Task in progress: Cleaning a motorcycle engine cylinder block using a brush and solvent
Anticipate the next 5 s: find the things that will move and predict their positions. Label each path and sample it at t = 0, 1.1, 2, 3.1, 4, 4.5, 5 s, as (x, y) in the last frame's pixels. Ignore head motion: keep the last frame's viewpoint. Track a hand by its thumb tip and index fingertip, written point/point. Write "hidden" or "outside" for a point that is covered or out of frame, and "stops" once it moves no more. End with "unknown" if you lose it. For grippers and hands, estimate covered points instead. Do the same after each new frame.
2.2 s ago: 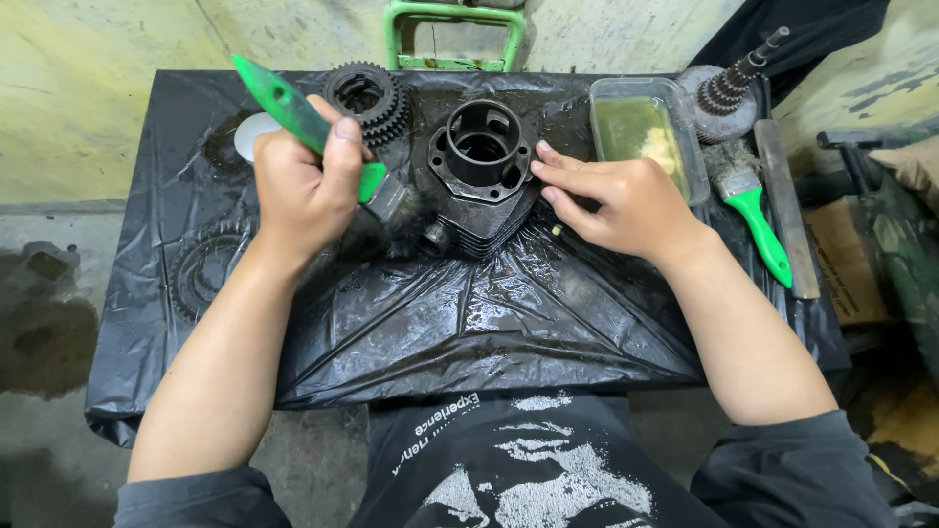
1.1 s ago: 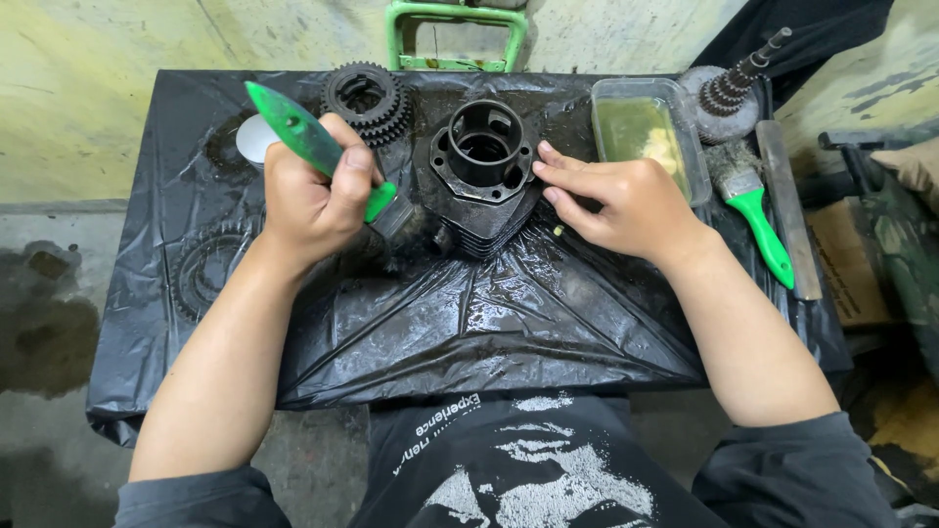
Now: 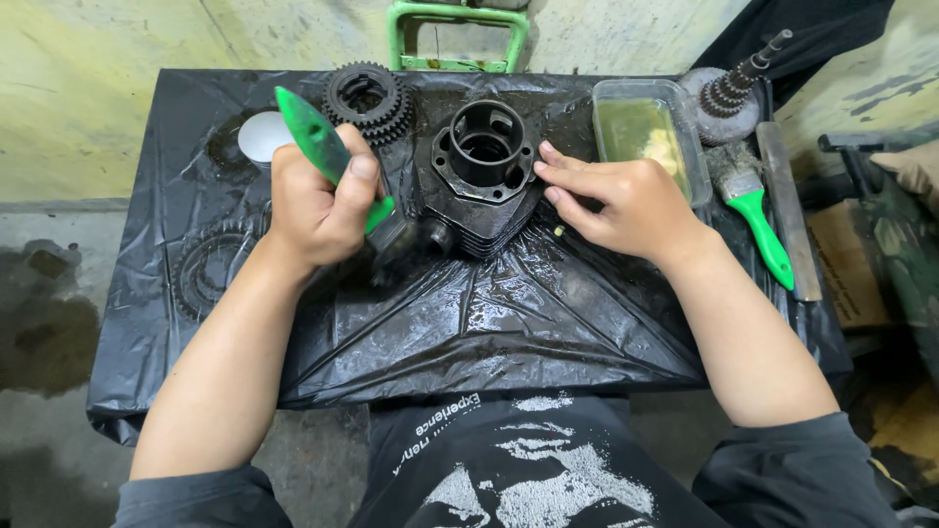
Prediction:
green-handled paintbrush: (346, 176) (412, 204) (403, 204) (360, 192) (348, 189) (383, 203) (405, 212)
left hand: (366, 158)/(380, 193) (443, 205)/(430, 211) (429, 196)/(411, 222) (379, 167)/(392, 210) (370, 164)/(387, 208) (405, 185)/(394, 214) (434, 200)/(398, 231)

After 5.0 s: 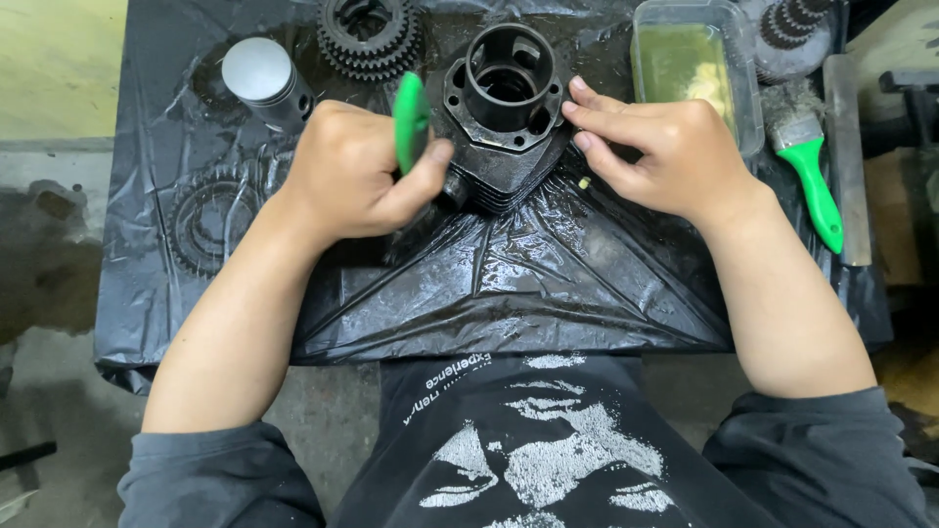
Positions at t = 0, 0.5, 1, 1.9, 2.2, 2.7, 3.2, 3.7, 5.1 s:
green-handled paintbrush: (411, 161) (343, 143) (376, 139) (385, 131) (385, 146) (394, 139) (373, 129) (385, 131) (388, 128)
left hand: (444, 148)/(403, 183) (357, 118)/(394, 145) (408, 120)/(406, 134) (420, 113)/(421, 126) (417, 125)/(417, 142) (425, 125)/(434, 125) (392, 104)/(415, 141) (415, 105)/(425, 135) (416, 105)/(429, 135)

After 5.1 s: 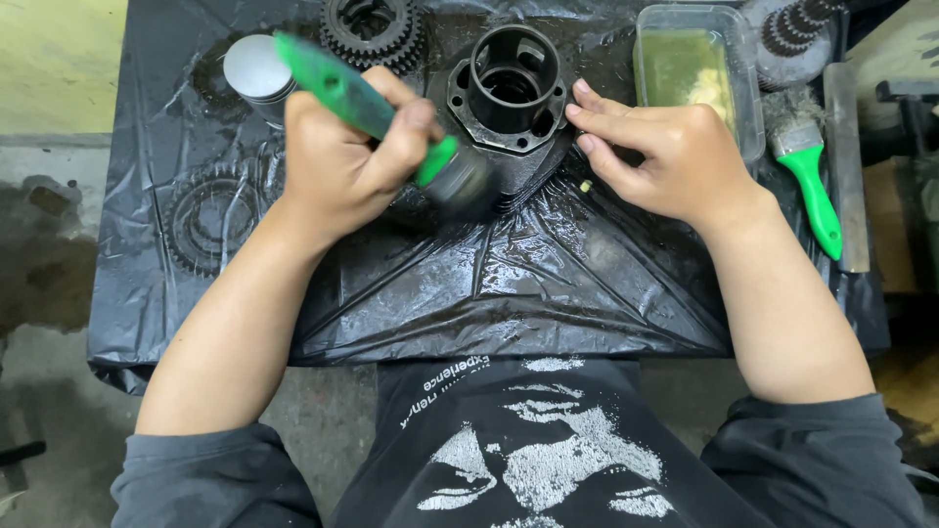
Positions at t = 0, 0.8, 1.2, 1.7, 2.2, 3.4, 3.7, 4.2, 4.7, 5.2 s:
green-handled paintbrush: (393, 128) (373, 134) (400, 146) (423, 158) (404, 165) (399, 162) (399, 153) (397, 160) (411, 168) (349, 165)
left hand: (423, 105)/(434, 136) (400, 110)/(408, 159) (429, 127)/(409, 160) (452, 144)/(390, 174) (448, 148)/(418, 169) (433, 138)/(394, 172) (440, 137)/(423, 159) (434, 141)/(414, 167) (450, 151)/(423, 175) (386, 136)/(398, 168)

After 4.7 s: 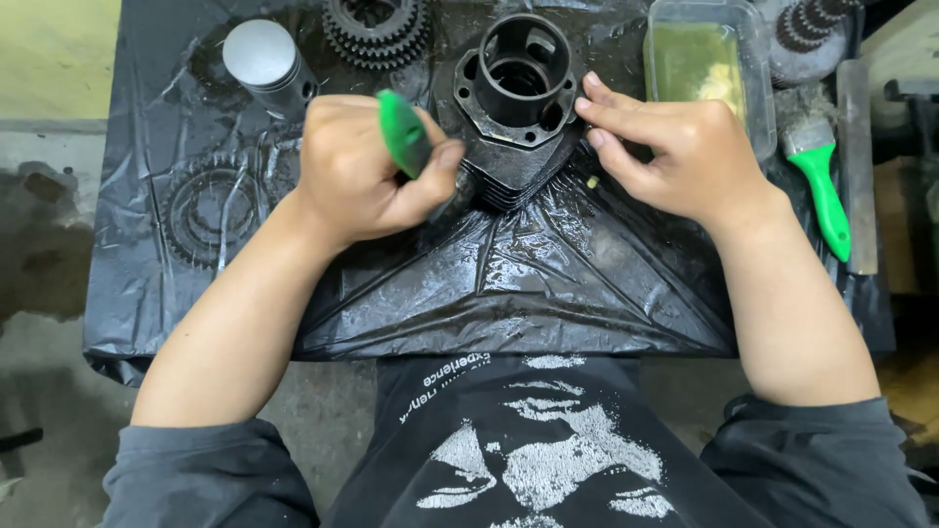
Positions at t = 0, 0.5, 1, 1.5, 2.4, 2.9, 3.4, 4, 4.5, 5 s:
green-handled paintbrush: (418, 161) (354, 158) (409, 145) (333, 121) (409, 116) (364, 81) (340, 69) (402, 90) (364, 68) (421, 99)
left hand: (459, 145)/(429, 169) (394, 128)/(405, 162) (447, 127)/(419, 166) (378, 90)/(381, 113) (459, 105)/(449, 109) (403, 49)/(392, 80) (371, 27)/(367, 70) (438, 77)/(433, 91) (408, 51)/(399, 69) (454, 116)/(455, 102)

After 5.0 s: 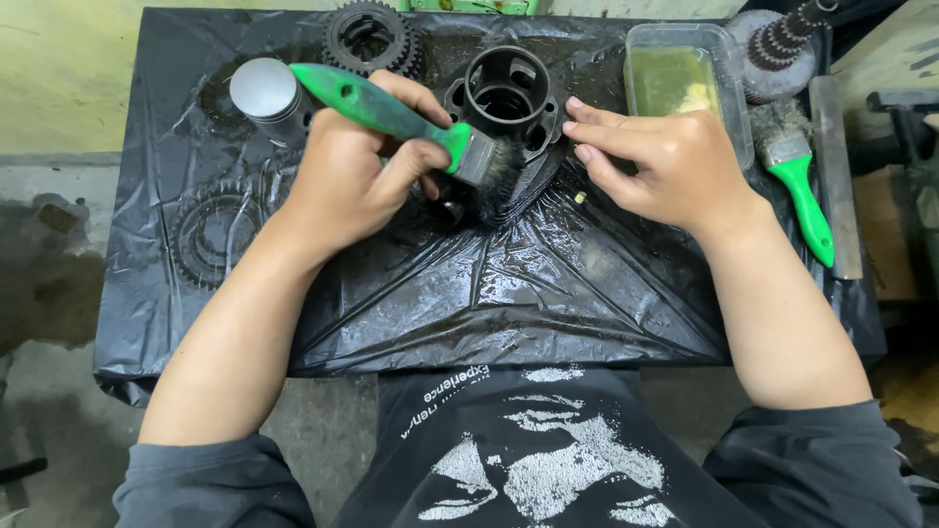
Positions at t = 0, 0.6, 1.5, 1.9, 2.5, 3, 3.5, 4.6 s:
green-handled paintbrush: (411, 126) (375, 102) (632, 170) (641, 162) (642, 157) (616, 176) (656, 161) (652, 161)
left hand: (442, 141)/(442, 128) (404, 100)/(405, 100) (451, 118)/(439, 71) (461, 136)/(437, 77) (473, 124)/(484, 101) (469, 125)/(482, 99) stops
right hand: (586, 143)/(570, 135) (587, 138)/(576, 128) (616, 168)/(622, 156) (621, 169)/(622, 147) (620, 163)/(616, 151) (602, 182)/(602, 163) (641, 163)/(640, 144) (639, 162)/(642, 143)

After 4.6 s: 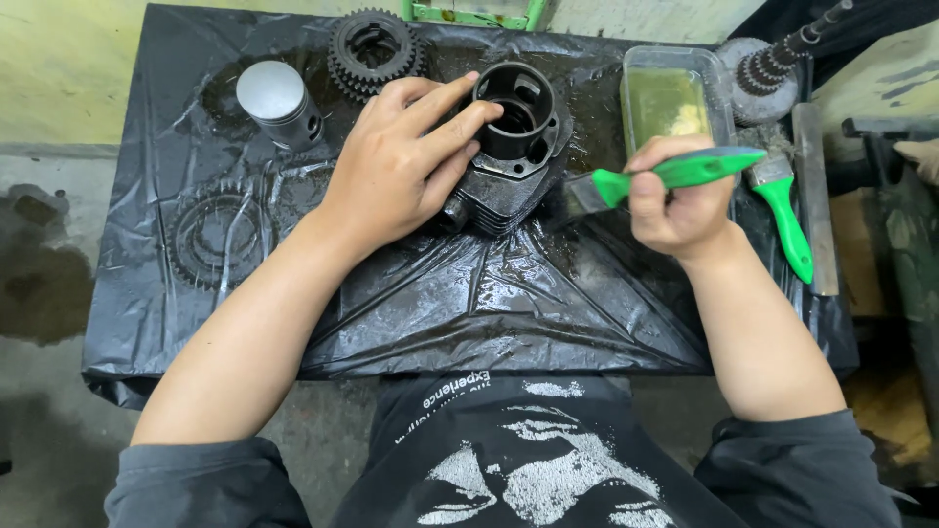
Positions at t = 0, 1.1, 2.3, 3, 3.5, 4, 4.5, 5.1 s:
green-handled paintbrush: (650, 177) (637, 179) (648, 180) (654, 183) (609, 206) (612, 220) (658, 189) (674, 174)
right hand: (638, 178)/(640, 160) (625, 178)/(622, 167) (635, 178)/(631, 169) (636, 183)/(631, 175) (593, 211)/(594, 195) (591, 228)/(591, 211) (636, 194)/(637, 171) (661, 175)/(666, 154)

